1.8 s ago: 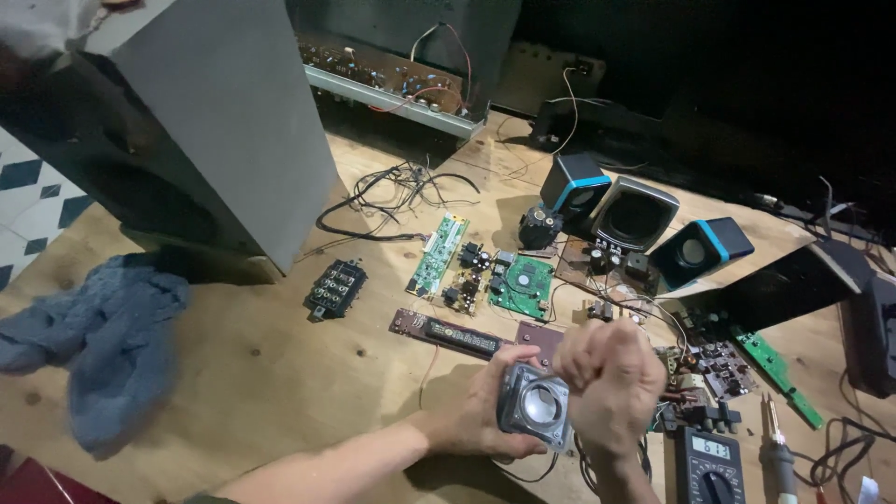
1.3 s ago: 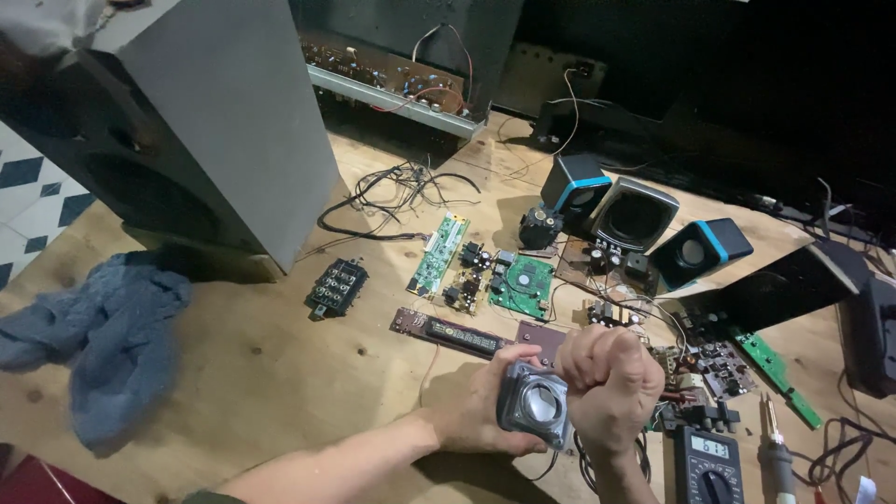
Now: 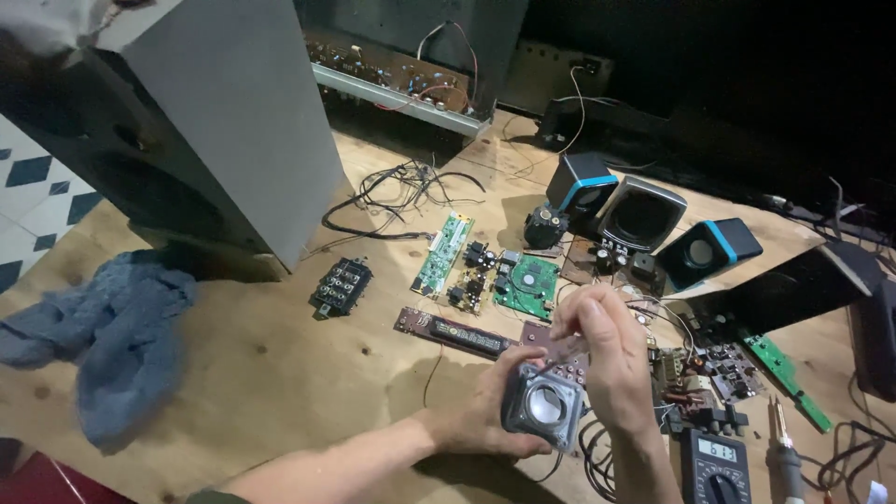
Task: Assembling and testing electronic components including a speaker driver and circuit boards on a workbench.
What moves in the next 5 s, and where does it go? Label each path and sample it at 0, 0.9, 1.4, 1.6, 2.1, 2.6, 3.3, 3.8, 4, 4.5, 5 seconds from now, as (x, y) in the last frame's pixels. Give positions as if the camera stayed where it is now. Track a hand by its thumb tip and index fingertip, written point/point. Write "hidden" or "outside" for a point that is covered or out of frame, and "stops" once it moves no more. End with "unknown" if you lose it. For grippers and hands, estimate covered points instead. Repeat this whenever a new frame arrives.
clear-handled screwdriver: (563, 351) (567, 354) (568, 352) (558, 356) (567, 353) (565, 359) (569, 356) (576, 355) (576, 352) (571, 350) (577, 367)
left hand: (541, 452)/(547, 354) (541, 450)/(544, 356) (542, 451)/(544, 358) (541, 449)/(545, 355) (540, 452)/(537, 371) (541, 453)/(538, 372) (541, 453)/(537, 373) (544, 454)/(535, 371) (542, 453)/(536, 369) (545, 455)/(536, 374) (543, 460)/(534, 379)
right hand: (586, 307)/(562, 326) (569, 346)/(573, 329) (563, 352)/(560, 321) (555, 365)/(547, 332) (568, 363)/(570, 324) (550, 371)/(548, 347) (569, 361)/(566, 326) (574, 359)/(572, 323) (580, 359)/(573, 314) (569, 357)/(574, 313) (586, 357)/(578, 320)

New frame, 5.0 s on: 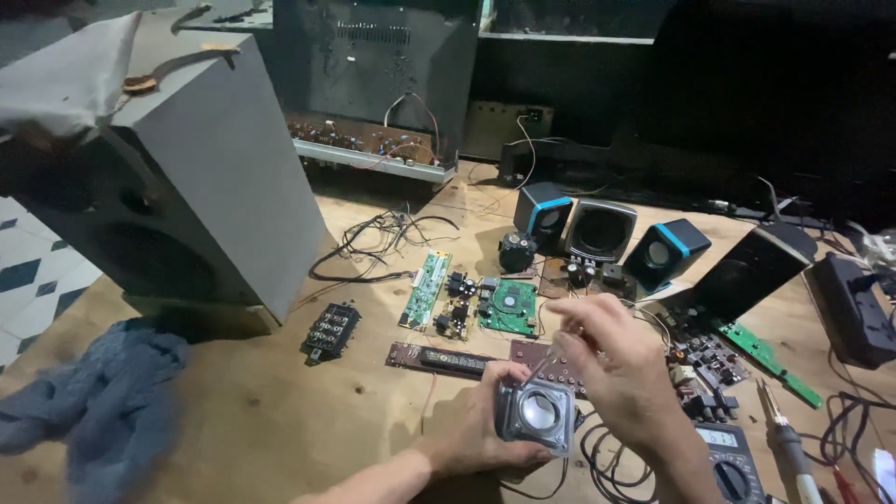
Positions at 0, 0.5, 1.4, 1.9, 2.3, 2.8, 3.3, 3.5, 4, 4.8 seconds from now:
clear-handled screwdriver: (554, 349) (562, 341) (558, 342) (556, 354) (562, 357) (564, 363) (559, 362) (558, 361) (601, 352) (607, 368)
left hand: (542, 455)/(523, 380) (543, 453)/(523, 379) (544, 451)/(525, 378) (526, 418)/(526, 382) (514, 394)/(526, 380) (524, 393)/(535, 384) (525, 390)/(525, 384) (527, 388)/(523, 384) (492, 375)/(490, 380) (492, 421)/(488, 380)
right hand: (561, 338)/(547, 306) (557, 333)/(547, 300) (562, 334)/(553, 318) (570, 351)/(551, 316) (566, 360)/(553, 318) (561, 344)/(546, 333) (549, 359)/(540, 329) (551, 356)/(544, 321) (615, 343)/(615, 317) (617, 353)/(610, 336)

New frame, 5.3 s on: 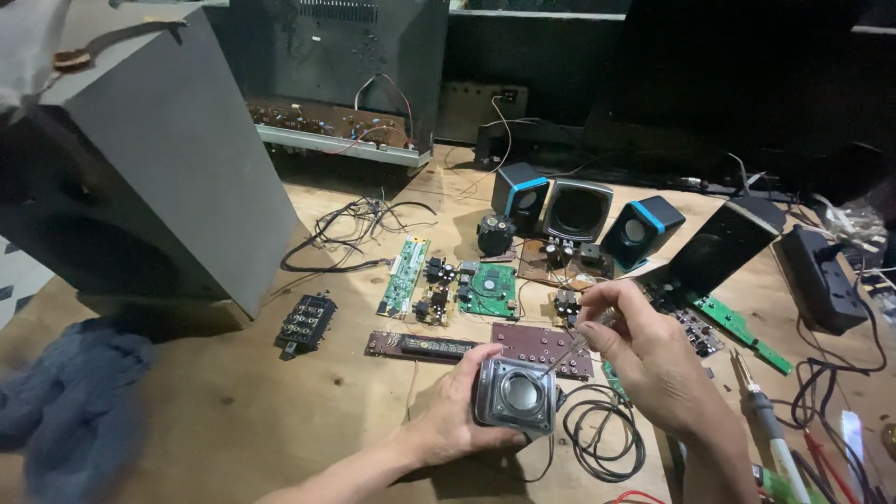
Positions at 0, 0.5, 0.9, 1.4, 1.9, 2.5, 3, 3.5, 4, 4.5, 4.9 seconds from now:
clear-handled screwdriver: (578, 342) (577, 337) (578, 336) (552, 344) (565, 338) (565, 346) (562, 338) (563, 333) (566, 340) (561, 338) (563, 332)
right hand: (585, 329)/(580, 311) (585, 326)/(582, 311) (585, 328)/(578, 310) (553, 305)/(538, 307) (585, 294)/(569, 330) (573, 338)/(563, 332) (568, 320)/(563, 290) (566, 309)/(560, 291) (567, 309)/(552, 288) (559, 309)/(555, 294) (571, 323)/(560, 288)

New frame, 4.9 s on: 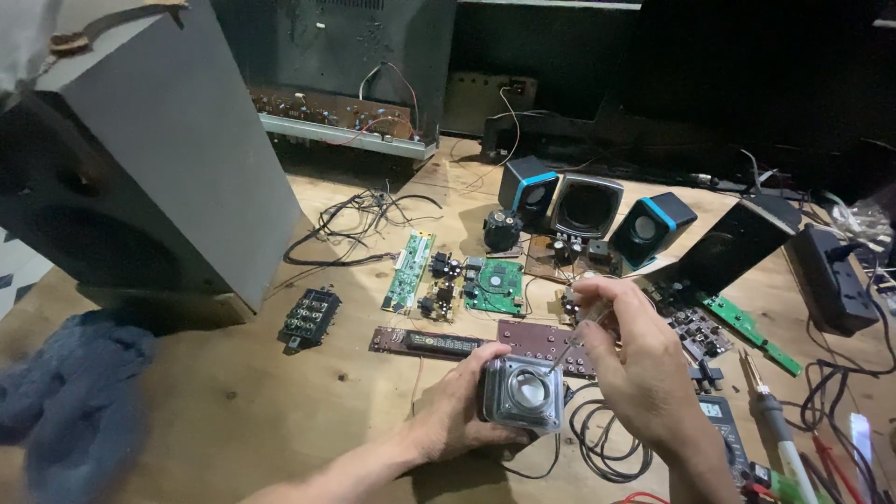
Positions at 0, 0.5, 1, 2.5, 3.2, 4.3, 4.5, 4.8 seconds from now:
clear-handled screwdriver: (575, 336) (578, 343) (585, 343) (588, 347) (587, 352) (520, 377) (523, 381) (534, 383)
left hand: (522, 439)/(509, 351) (524, 444)/(510, 353) (530, 374)/(529, 363) (538, 367)/(551, 370) (538, 364)/(550, 369) (459, 353)/(474, 349) (448, 358)/(457, 356) outside/(409, 492)
right hand: (584, 327)/(573, 291) (586, 333)/(569, 297) (591, 329)/(575, 289) (594, 334)/(579, 301) (600, 339)/(589, 297) (515, 383)/(502, 333) (526, 386)/(516, 328) (548, 386)/(542, 319)

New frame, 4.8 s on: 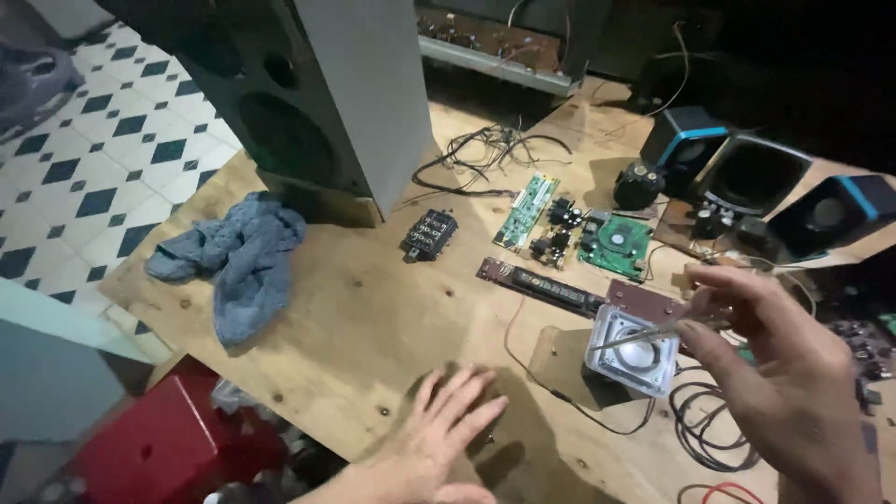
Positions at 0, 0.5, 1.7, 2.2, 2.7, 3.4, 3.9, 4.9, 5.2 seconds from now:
clear-handled screwdriver: (664, 330) (703, 340) (731, 340) (715, 329) (725, 339) (723, 341) (721, 340) (714, 344) (704, 352)
left hand: (496, 502)/(501, 398) (508, 409)/(480, 391) (533, 347)/(539, 355) (609, 366)/(606, 292) (629, 395)/(628, 299) stops
right hand: (680, 337)/(692, 269) (721, 345)/(736, 275) (733, 343)/(732, 279) (732, 329)/(724, 272) (740, 333)/(728, 282) (740, 334)/(735, 280) (729, 335)/(722, 284) (746, 287)/(708, 321) (732, 303)/(726, 321)

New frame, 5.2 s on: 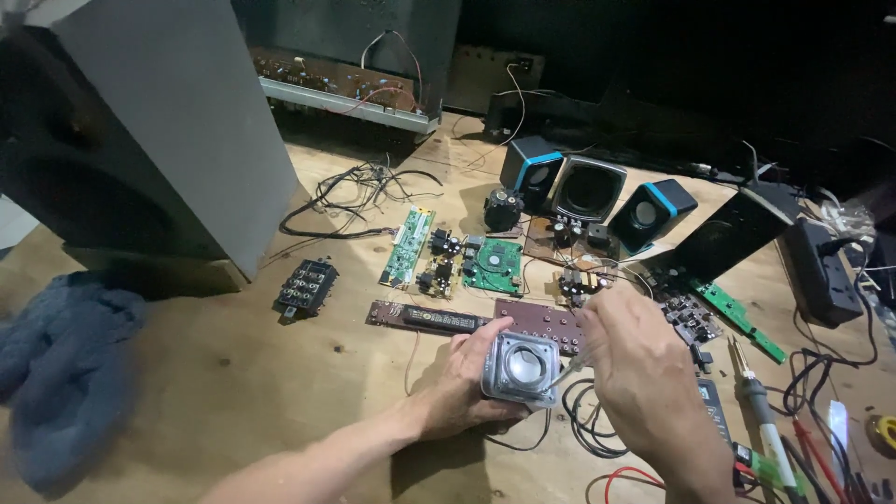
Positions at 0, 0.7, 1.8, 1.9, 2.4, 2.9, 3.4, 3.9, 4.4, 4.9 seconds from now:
clear-handled screwdriver: (575, 364) (575, 363) (578, 357) (579, 354) (578, 361) (579, 352) (579, 354) (587, 354) stops
right hand: (588, 315)/(588, 330) (569, 325)/(554, 311) (577, 317)/(570, 312) (587, 312)/(573, 316) (572, 331)/(564, 314) (577, 329)/(570, 308) (580, 336)/(565, 307) (589, 341)/(578, 302) (589, 344)/(579, 307) (590, 349)/(577, 315)

